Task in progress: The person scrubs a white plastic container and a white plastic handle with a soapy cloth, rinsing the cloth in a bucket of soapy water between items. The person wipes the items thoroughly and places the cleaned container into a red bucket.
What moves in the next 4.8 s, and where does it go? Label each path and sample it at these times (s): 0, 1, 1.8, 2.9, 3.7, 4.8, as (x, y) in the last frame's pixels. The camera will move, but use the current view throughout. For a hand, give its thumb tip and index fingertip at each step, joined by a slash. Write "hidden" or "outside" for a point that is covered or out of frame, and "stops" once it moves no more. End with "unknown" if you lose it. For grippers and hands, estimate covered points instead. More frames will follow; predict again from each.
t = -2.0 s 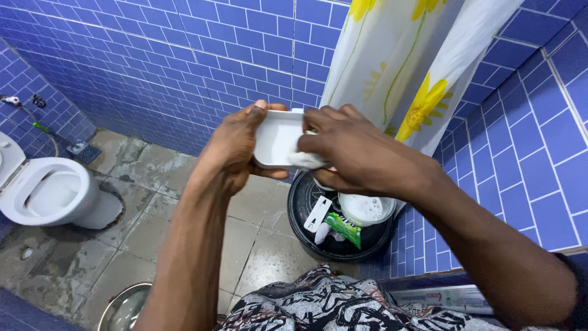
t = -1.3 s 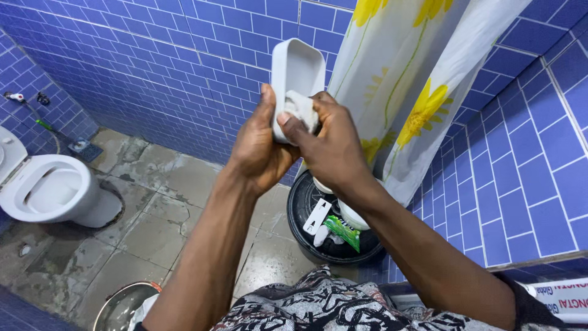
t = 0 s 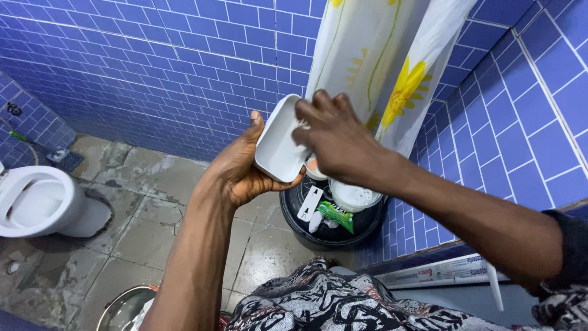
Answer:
white rectangular plastic container: (284, 139) (258, 115) (272, 106) (269, 94) (285, 109) (288, 107)
small white-grey cloth: (304, 126) (325, 148) (328, 97) (325, 145) (358, 90) (346, 114)
left hand: (254, 110)/(286, 128) (216, 104)/(270, 110) (224, 103)/(282, 95) (244, 98)/(274, 88) (259, 109)/(296, 97) (261, 112)/(295, 110)
right hand: (313, 143)/(305, 146) (325, 154)/(320, 148) (327, 108)/(325, 83) (329, 148)/(316, 137) (341, 101)/(341, 84) (333, 95)/(341, 71)

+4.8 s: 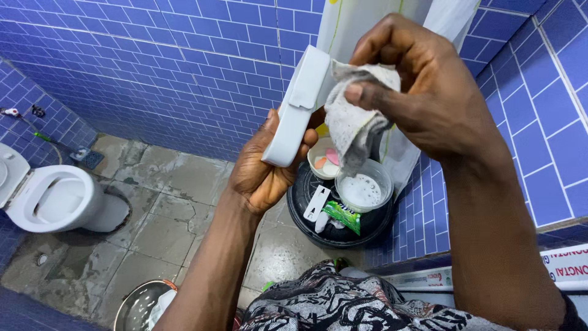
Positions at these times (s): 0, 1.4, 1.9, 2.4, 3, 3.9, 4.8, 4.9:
white rectangular plastic container: (297, 106) (308, 133) (305, 135) (307, 139) (299, 132) (297, 124) (300, 108) (300, 109)
small white-grey cloth: (356, 115) (345, 92) (335, 107) (340, 95) (334, 106) (339, 123) (342, 142) (345, 130)
left hand: (269, 111)/(304, 108) (287, 127)/(308, 123) (286, 130)/(304, 127) (287, 136)/(302, 129) (282, 127)/(303, 136) (278, 129)/(298, 131) (273, 112)/(294, 114) (273, 113)/(293, 114)
right hand: (343, 95)/(351, 69) (331, 92)/(321, 82) (336, 107)/(316, 96) (329, 92)/(323, 81) (338, 119)/(322, 95) (331, 123)/(326, 110) (339, 130)/(340, 119) (350, 120)/(351, 106)

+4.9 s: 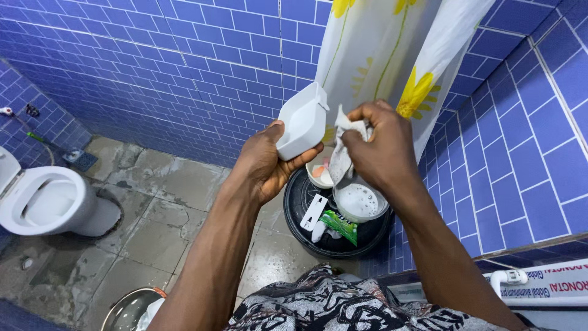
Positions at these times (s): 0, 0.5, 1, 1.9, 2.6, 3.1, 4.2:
white rectangular plastic container: (302, 120) (302, 121) (296, 123) (341, 77) (320, 75) (304, 90) (291, 123)
small white-grey cloth: (345, 143) (333, 137) (314, 154) (302, 120) (281, 113) hidden hidden
left hand: (276, 123)/(295, 125) (276, 120)/(296, 120) (281, 133)/(291, 127) (321, 138)/(321, 136) (311, 139)/(312, 127) (305, 123)/(314, 123) (292, 142)/(280, 136)
right hand: (350, 133)/(352, 120) (332, 135)/(316, 110) (312, 162)/(297, 136) (332, 122)/(333, 113) (311, 124)/(306, 130) (301, 128)/(309, 129) (326, 144)/(326, 118)

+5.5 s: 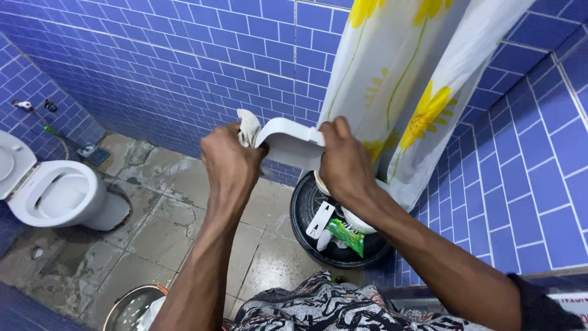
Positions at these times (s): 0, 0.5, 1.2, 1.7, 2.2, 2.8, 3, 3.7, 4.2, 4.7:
white rectangular plastic container: (292, 143) (295, 131) (295, 137) (310, 149) (343, 127) (340, 142) (335, 147) (345, 139) (358, 174) (408, 216)
small white-grey cloth: (248, 131) (251, 123) (252, 127) (286, 138) (240, 125) (329, 129) (341, 140) (339, 144) (345, 161) (352, 212)
left hand: (263, 145)/(253, 133) (273, 137)/(261, 129) (260, 146)/(253, 127) (276, 145)/(286, 130) (245, 125)/(248, 115) (318, 118)/(334, 123) (329, 121)/(336, 133) (346, 146)/(338, 138) (337, 165)/(342, 151) (345, 213)/(350, 201)
right hand: (332, 150)/(323, 134) (336, 137)/(328, 118) (336, 136)/(329, 124) (344, 145)/(331, 137) (352, 140)/(339, 137) (309, 144)/(297, 139) (298, 156)/(290, 155) (313, 141)/(296, 149) (335, 168)/(329, 160) (373, 202)/(369, 197)

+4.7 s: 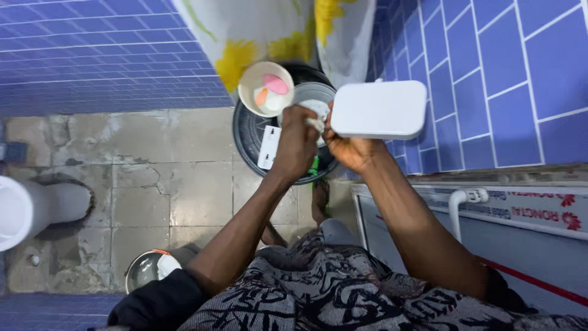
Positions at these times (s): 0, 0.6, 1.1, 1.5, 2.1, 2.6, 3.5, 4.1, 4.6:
white rectangular plastic container: (379, 109) (362, 126) (317, 132) (276, 138) (254, 153) (251, 153) (246, 151) stops
small white-grey cloth: (316, 126) (290, 126) (297, 134) (302, 141) (309, 150) (310, 142) (308, 145) (306, 146) (306, 151)
left hand: (309, 130)/(311, 114) (291, 129)/(275, 132) (281, 129)/(297, 144) (262, 142)/(276, 143) (240, 156)/(253, 151) (242, 159)/(249, 148) (231, 159)/(241, 147) stops
right hand: (336, 107)/(330, 102) (325, 138)/(317, 137) (298, 156)/(293, 164) (292, 163)/(288, 159) (316, 164)/(308, 145) (306, 141)/(311, 143) (310, 154)/(322, 127) (300, 138)/(300, 145) (298, 135)/(299, 134)

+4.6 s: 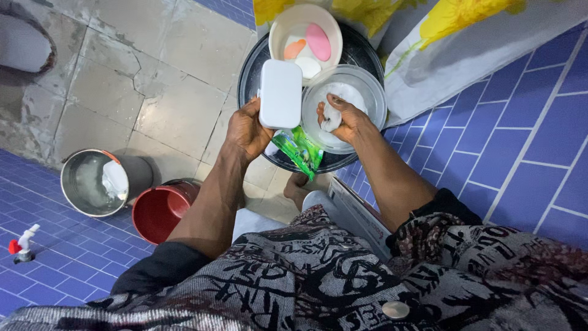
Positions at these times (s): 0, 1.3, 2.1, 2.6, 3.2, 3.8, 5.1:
white rectangular plastic container: (280, 94) (279, 99) (286, 90) (304, 78) (353, 57) (365, 31) (435, 3)
small white-grey cloth: (331, 117) hidden (341, 106) (356, 82) (402, 24) (424, 24) outside
left hand: (261, 97)/(273, 90) (259, 104)/(271, 97) (264, 95)/(280, 88) (282, 78)/(298, 69) (331, 53)/(346, 47) (339, 23)/(363, 20) (404, 3)/(401, 17)
right hand: (330, 97)/(330, 96) (345, 90)/(335, 101) (346, 91)/(340, 93) (370, 77)/(357, 66) (392, 37)/(411, 3) (407, 52)/(393, 21) (477, 35)/outside

